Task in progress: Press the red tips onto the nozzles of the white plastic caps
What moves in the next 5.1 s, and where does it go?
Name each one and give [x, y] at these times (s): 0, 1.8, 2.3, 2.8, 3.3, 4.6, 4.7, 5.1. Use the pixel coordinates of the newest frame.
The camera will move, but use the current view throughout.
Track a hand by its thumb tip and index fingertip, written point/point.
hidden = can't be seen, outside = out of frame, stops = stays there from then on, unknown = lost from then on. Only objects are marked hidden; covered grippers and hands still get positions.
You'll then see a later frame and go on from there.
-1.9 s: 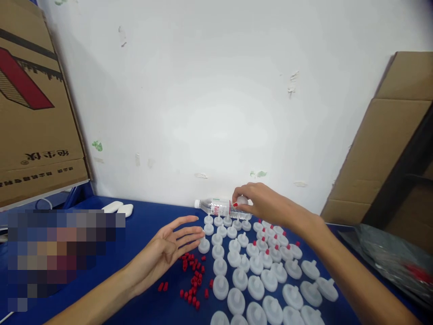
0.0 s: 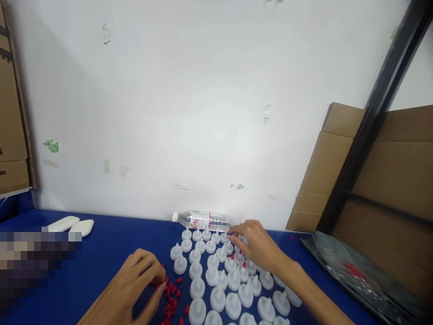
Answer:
white plastic nozzle cap: hidden [241, 278] [250, 241] [246, 241] stops
white plastic nozzle cap: hidden hidden hidden hidden hidden outside [215, 323] [233, 295]
small red tip: hidden hidden hidden hidden hidden outside [199, 320] [220, 288]
right hand: [231, 237]/[229, 238] [231, 289]/[219, 285] [248, 250]/[236, 239] [250, 244]/[248, 258] [252, 247]/[247, 254] outside unknown

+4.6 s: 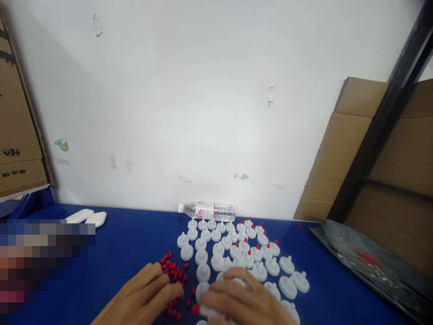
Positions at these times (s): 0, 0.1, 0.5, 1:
white plastic nozzle cap: [212, 311] [217, 304] [234, 279] [252, 254]
small red tip: [196, 309] [201, 301] [221, 272] [241, 245]

